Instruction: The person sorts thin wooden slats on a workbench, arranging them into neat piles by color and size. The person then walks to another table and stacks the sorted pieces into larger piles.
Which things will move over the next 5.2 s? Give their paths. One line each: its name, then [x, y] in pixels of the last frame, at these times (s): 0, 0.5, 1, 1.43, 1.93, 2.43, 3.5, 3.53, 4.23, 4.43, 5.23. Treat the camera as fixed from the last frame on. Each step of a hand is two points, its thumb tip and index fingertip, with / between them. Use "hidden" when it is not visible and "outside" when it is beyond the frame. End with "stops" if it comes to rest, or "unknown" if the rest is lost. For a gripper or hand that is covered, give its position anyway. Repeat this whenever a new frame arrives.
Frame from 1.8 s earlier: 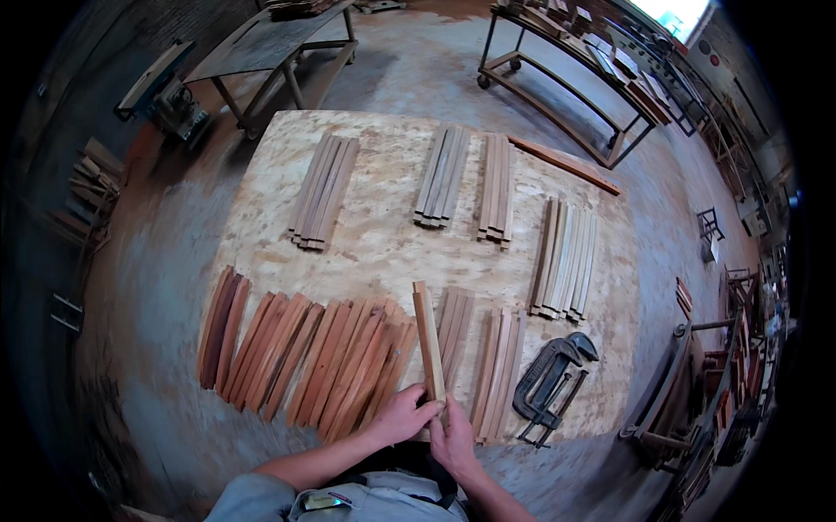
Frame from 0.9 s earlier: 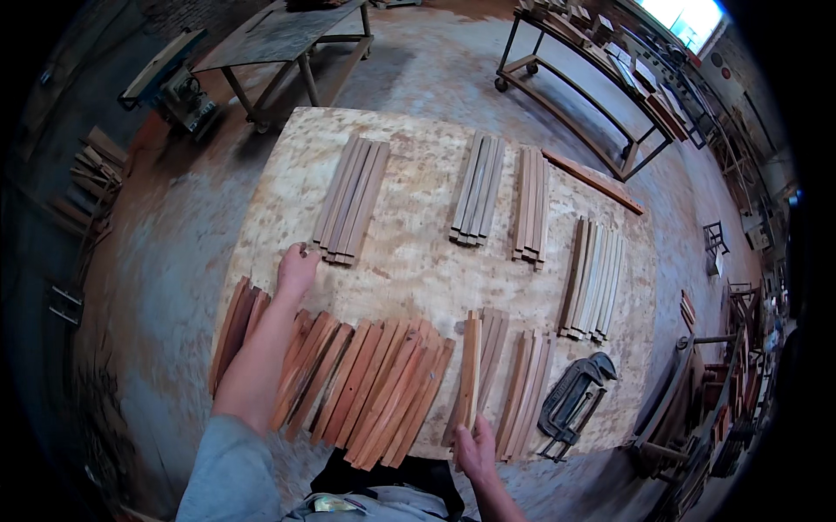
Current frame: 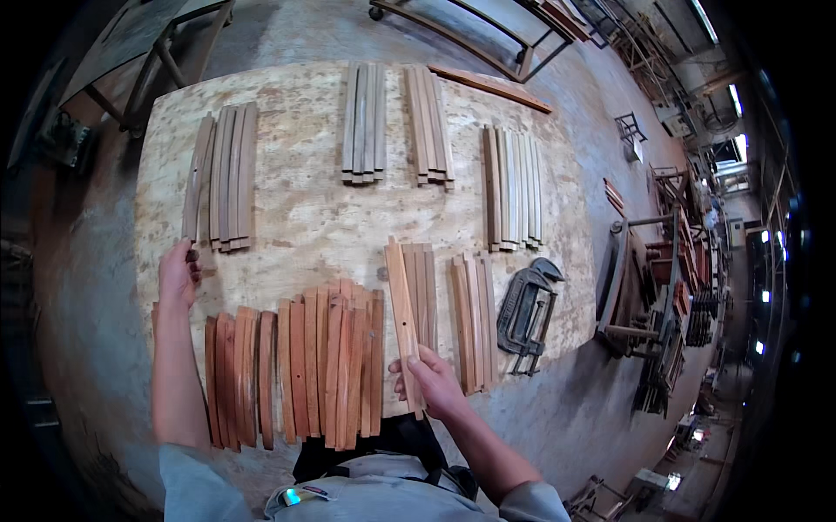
gray-brown slat with a knot: [195, 183] [194, 184] [198, 181] [200, 188] [198, 198] [225, 247] [387, 338] [387, 338] [387, 345] [390, 346] [458, 349]
pale yellow slat: [404, 324] [430, 305] [441, 311] [444, 320] stops
plain gray-brown slat: [413, 307] [413, 307] [413, 307] [413, 307] [409, 317] [408, 321] [452, 357] [452, 358] [439, 372] [441, 376] [492, 385]
left hand: [187, 238]/[190, 247] [185, 242]/[187, 249] [193, 242]/[193, 250] [198, 242]/[203, 250] [188, 253]/[194, 261] [220, 322]/[222, 321] [408, 416]/[392, 390] [408, 417]/[391, 391] [406, 400]/[385, 387] [413, 403]/[392, 389] [391, 410]/[370, 397]
right hand: [410, 359]/[399, 354] [426, 356]/[436, 340] [438, 360]/[451, 351] [401, 384]/[408, 361] [397, 378]/[400, 366] [394, 370]/[401, 359] [400, 366]/[396, 352] [398, 367]/[396, 353] [402, 372]/[391, 362] [402, 371]/[396, 361] [454, 372]/[453, 365]

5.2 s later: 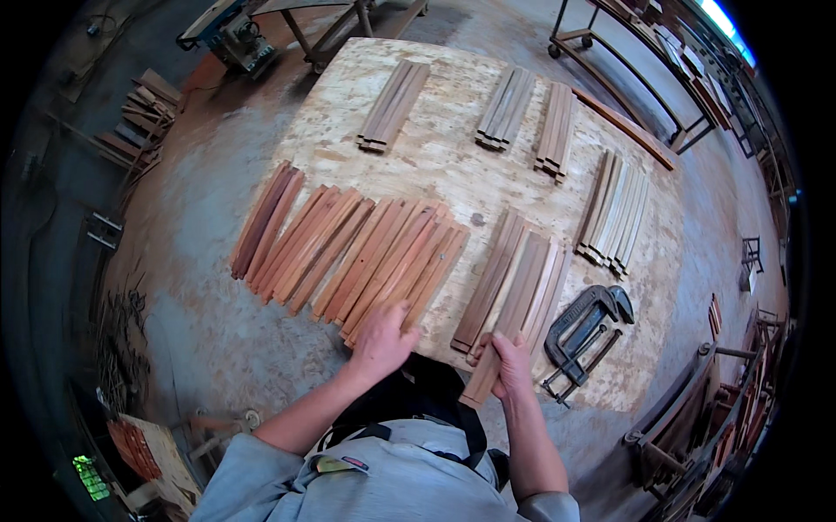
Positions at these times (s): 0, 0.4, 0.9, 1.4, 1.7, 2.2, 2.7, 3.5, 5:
gray-brown slat with a knot: [508, 313] [514, 333] [472, 337] [460, 336] [481, 328] [448, 335] stops
plain gray-brown slat: [520, 318] [527, 338] [486, 345] [471, 346] [491, 339] [462, 341] stops
left hand: [418, 332]/[409, 310] [378, 324]/[370, 304] [315, 299]/[309, 281] [401, 353]/[406, 330] [417, 375]/[426, 336] [309, 314]/[310, 307] [267, 259]/[264, 246] [274, 252]/[273, 246] [258, 308]/[247, 270]
right hand: [494, 332]/[496, 329] [507, 346]/[499, 350] [482, 347]/[462, 350] [447, 349]/[442, 349] [456, 342]/[459, 337] [441, 344]/[439, 347] [442, 343]/[443, 342] [433, 347]/[442, 342] [431, 349]/[440, 344]

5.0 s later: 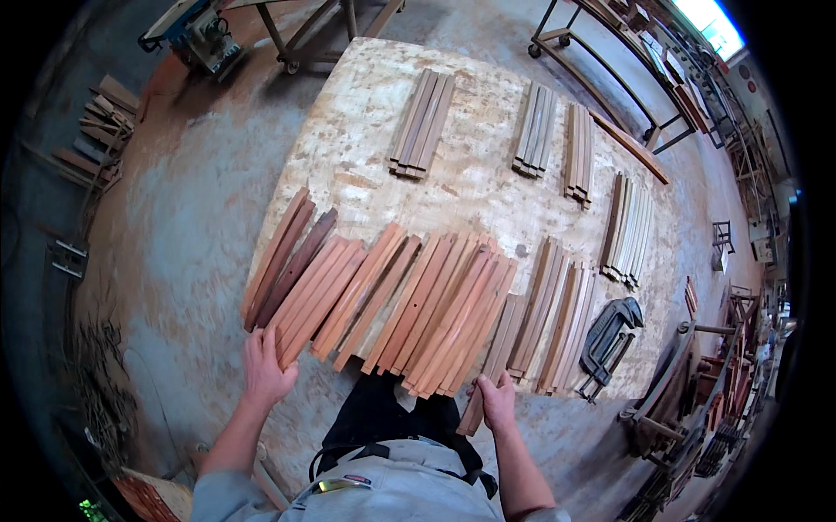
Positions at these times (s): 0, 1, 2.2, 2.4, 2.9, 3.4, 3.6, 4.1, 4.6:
bundle of pinkish-red slats: [310, 298] [356, 117] [351, 125] stops
light orange slat: [350, 287] [350, 287] [360, 278] [363, 280] [362, 274] [354, 273] [348, 269] [334, 283] [334, 283]
left hand: [289, 364]/[271, 325] [353, 164]/[329, 135] [335, 328]/[325, 307] [341, 328]/[328, 305] [340, 317]/[331, 300] [329, 306]/[326, 299] [322, 304]/[316, 296] [383, 347]/[374, 329] [393, 350]/[384, 341]

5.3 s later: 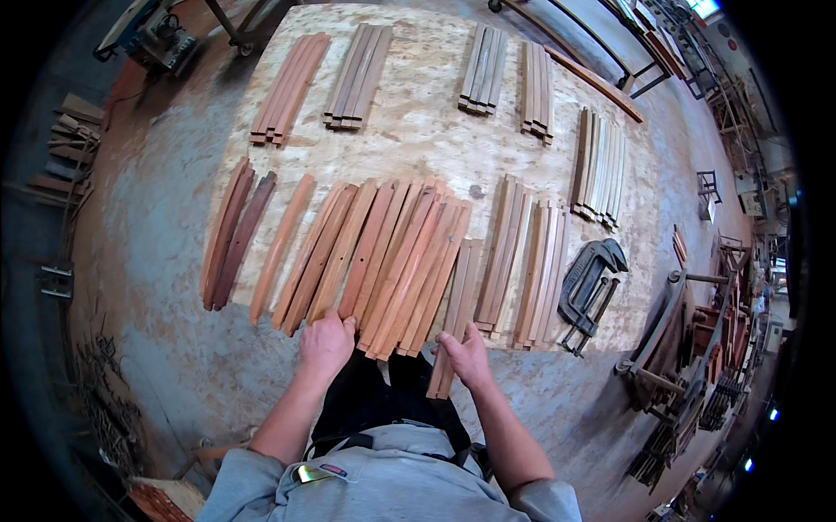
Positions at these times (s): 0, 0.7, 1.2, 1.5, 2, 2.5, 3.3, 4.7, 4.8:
bundle of orange-red slats: [368, 251] [369, 253] [274, 238] [281, 236] [280, 243] [280, 243] [282, 229] [270, 240] [270, 240]
dark red-brown slat with a knot: [225, 231] [225, 231] [225, 231] [225, 231] [228, 218] [238, 214] [267, 227] [300, 232] [306, 237]
light orange slat: [280, 247] [280, 247] [280, 247] [280, 247] [280, 247] [280, 247] [290, 232] hidden hidden
left hand: [350, 321]/[333, 320] [344, 321]/[334, 324] [244, 301]/[239, 291] [256, 302]/[246, 291] [218, 256]/[210, 247] [221, 260]/[217, 253] [273, 269]/[252, 249] [286, 282]/[278, 273] [292, 286]/[286, 277]

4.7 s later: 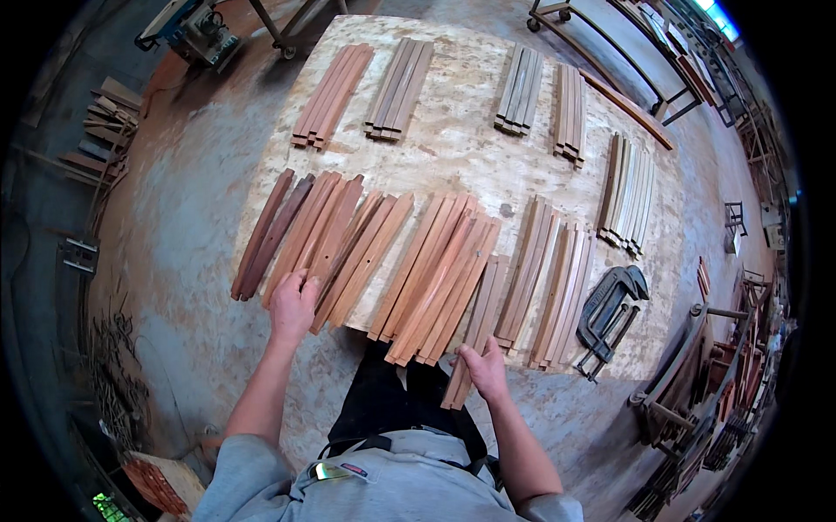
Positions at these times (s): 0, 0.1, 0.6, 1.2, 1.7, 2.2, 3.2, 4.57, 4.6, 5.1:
dark red-brown slat with a knot: [333, 235] [339, 240] [423, 271] [419, 271] [414, 273] [408, 274] [408, 274] [398, 261] stops
left hand: [315, 281]/[308, 272] [321, 285]/[316, 276] [401, 313]/[395, 294] [403, 343]/[401, 316] [400, 346]/[395, 317] [341, 306]/[340, 296] [294, 291]/[277, 252] [395, 341]/[403, 321] stops

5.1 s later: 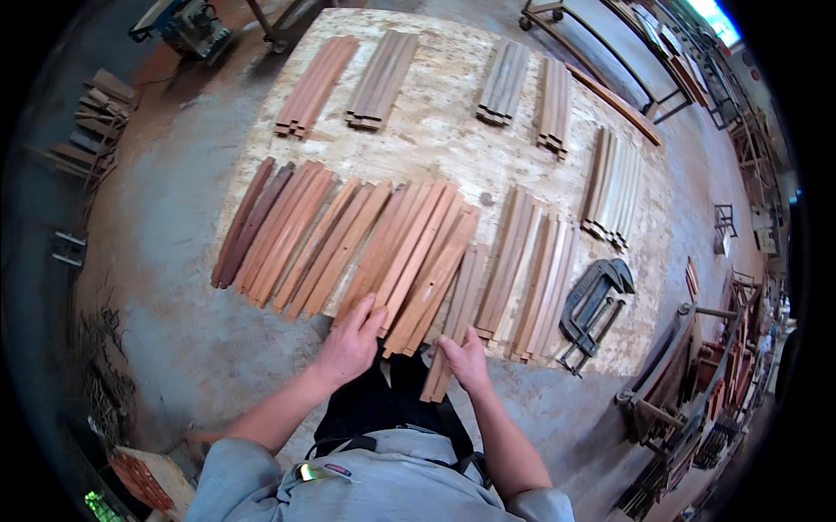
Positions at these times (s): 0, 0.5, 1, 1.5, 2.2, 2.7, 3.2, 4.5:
bundle of orange-red slats: [285, 231] [285, 231] [285, 231] [292, 224] [290, 218] [397, 105] [438, 85] [429, 97]
left hand: [372, 331]/[383, 309] [392, 319]/[380, 294] [364, 311]/[356, 296] [284, 271]/[260, 230] [281, 271]/[262, 232] [383, 156]/[363, 122] [440, 117]/[418, 88] [311, 287]/[291, 262]

